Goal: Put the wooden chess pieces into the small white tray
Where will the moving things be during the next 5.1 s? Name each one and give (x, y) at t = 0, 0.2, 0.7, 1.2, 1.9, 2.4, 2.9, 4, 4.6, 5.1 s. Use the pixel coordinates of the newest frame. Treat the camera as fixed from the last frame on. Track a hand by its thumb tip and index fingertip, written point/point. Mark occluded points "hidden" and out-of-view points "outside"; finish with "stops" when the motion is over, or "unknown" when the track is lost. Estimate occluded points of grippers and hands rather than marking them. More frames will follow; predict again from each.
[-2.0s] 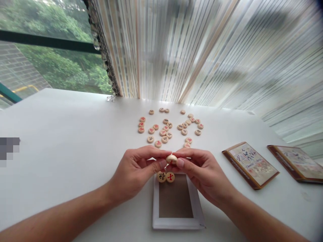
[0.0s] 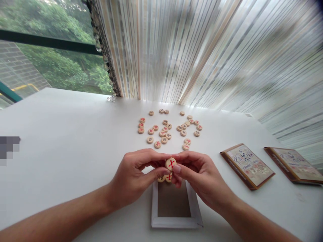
round wooden chess piece with red character: (171, 164) (172, 165) (173, 170) (171, 168) (175, 170) (170, 169) (169, 163) (169, 165) (172, 171) (171, 172)
left hand: (169, 172)/(176, 158) (170, 172)/(176, 158) (170, 178)/(179, 165) (172, 176)/(177, 162) (171, 182)/(180, 165) (171, 178)/(174, 164) (170, 166)/(170, 156) (168, 170)/(170, 163) (171, 177)/(175, 168) (173, 180)/(176, 168)
right hand: (171, 170)/(167, 162) (168, 180)/(169, 165) (166, 178)/(172, 174) (172, 166)/(171, 172) (168, 179)/(174, 176) (171, 171)/(167, 175) (170, 171)/(169, 159) (170, 170)/(166, 166) (163, 179)/(169, 177) (171, 166)/(172, 182)

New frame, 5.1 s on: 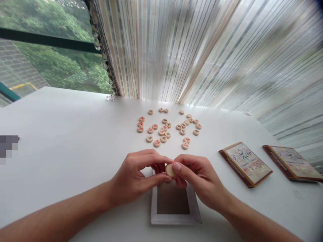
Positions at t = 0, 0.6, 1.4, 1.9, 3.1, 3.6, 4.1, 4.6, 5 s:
left hand: (172, 178)/(175, 166) (168, 175)/(174, 167) (170, 179)/(174, 167) (171, 178)/(173, 164) (165, 169)/(170, 171) (161, 165)/(169, 164) (157, 157)/(164, 158) stops
right hand: (170, 164)/(171, 180) (161, 182)/(170, 178) (169, 169)/(173, 183) (171, 172)/(171, 179) (170, 174)/(170, 168) (174, 175)/(173, 172) (173, 179)/(172, 176) stops

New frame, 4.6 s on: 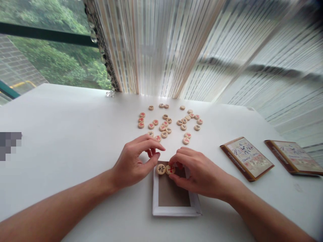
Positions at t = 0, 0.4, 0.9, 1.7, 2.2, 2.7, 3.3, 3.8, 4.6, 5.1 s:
left hand: (158, 152)/(164, 152) (157, 152)/(164, 152) (157, 153)/(164, 152) (158, 153)/(164, 153) (152, 142)/(156, 141) (148, 129)/(150, 131) (158, 119)/(158, 119) (161, 106)/(160, 103) (169, 118)/(170, 118) (169, 120)/(168, 123)
right hand: (173, 173)/(172, 171) (173, 174)/(172, 171) (173, 174)/(172, 170) (174, 175)/(172, 171) (185, 143)/(188, 150) (194, 129)/(194, 139) (195, 127)/(195, 138) (195, 127)/(196, 138) stops

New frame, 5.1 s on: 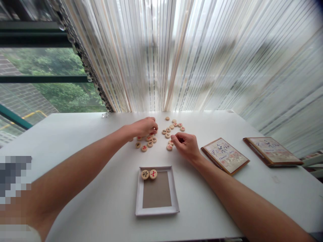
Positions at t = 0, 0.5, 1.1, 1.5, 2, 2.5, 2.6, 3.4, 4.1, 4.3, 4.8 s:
round wooden chess piece with black character: (154, 130) (155, 137) (157, 150) (154, 151) (154, 151) (153, 149) (154, 149) (153, 149) (156, 153) stops
left hand: (156, 132)/(156, 134) (160, 129)/(160, 128) (159, 148)/(162, 146) (158, 153)/(161, 151) (158, 155)/(162, 150) (157, 152)/(161, 146) (157, 152)/(161, 145) (158, 155)/(161, 145) (155, 159)/(163, 151) (156, 160)/(162, 152) (157, 158)/(162, 145)
right hand: (172, 136)/(175, 145) (171, 136)/(175, 146) (158, 152)/(160, 155) (158, 152)/(159, 156) (154, 154)/(156, 153) (158, 150)/(155, 153) (158, 149)/(156, 153) (155, 154)/(155, 153) (151, 161)/(158, 158) (155, 153)/(157, 159) (155, 155)/(155, 154)

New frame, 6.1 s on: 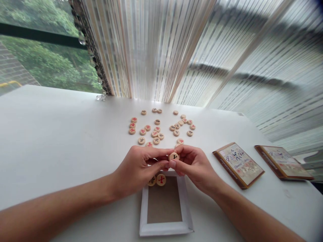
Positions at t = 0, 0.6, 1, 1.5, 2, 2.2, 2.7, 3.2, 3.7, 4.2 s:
round wooden chess piece with black character: (174, 158) (173, 158) (173, 158) (170, 153) (169, 152) (169, 152) (170, 152) (165, 144) (165, 145) (166, 150)
left hand: (170, 164)/(179, 150) (175, 168)/(183, 152) (172, 164)/(181, 152) (169, 158)/(175, 147) (170, 157)/(171, 147) (170, 157)/(171, 147) (171, 159)/(174, 147) (167, 150)/(167, 140) (167, 148)/(166, 144) (169, 156)/(170, 145)
right hand: (166, 166)/(172, 159) (169, 161)/(174, 164) (171, 158)/(171, 163) (171, 159)/(168, 152) (171, 158)/(171, 149) (170, 159)/(170, 149) (170, 159)/(170, 149) (164, 151)/(164, 142) (167, 146)/(164, 153) (160, 153)/(165, 156)

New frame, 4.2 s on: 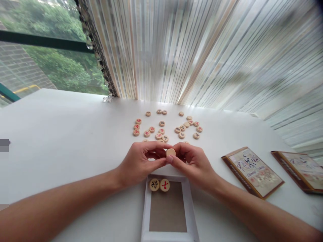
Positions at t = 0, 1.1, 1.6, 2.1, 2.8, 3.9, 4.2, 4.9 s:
round wooden chess piece with black character: (171, 154) (172, 158) (172, 157) (168, 154) (177, 166) (174, 185) stops
left hand: (173, 161)/(175, 149) (173, 163)/(175, 153) (172, 164)/(175, 152) (167, 156)/(168, 155) (161, 156)/(171, 154) stops
right hand: (164, 158)/(169, 161) (166, 161)/(171, 164) (170, 155)/(171, 163) (171, 156)/(166, 151) (177, 173)/(177, 167) (176, 188)/(171, 183) stops

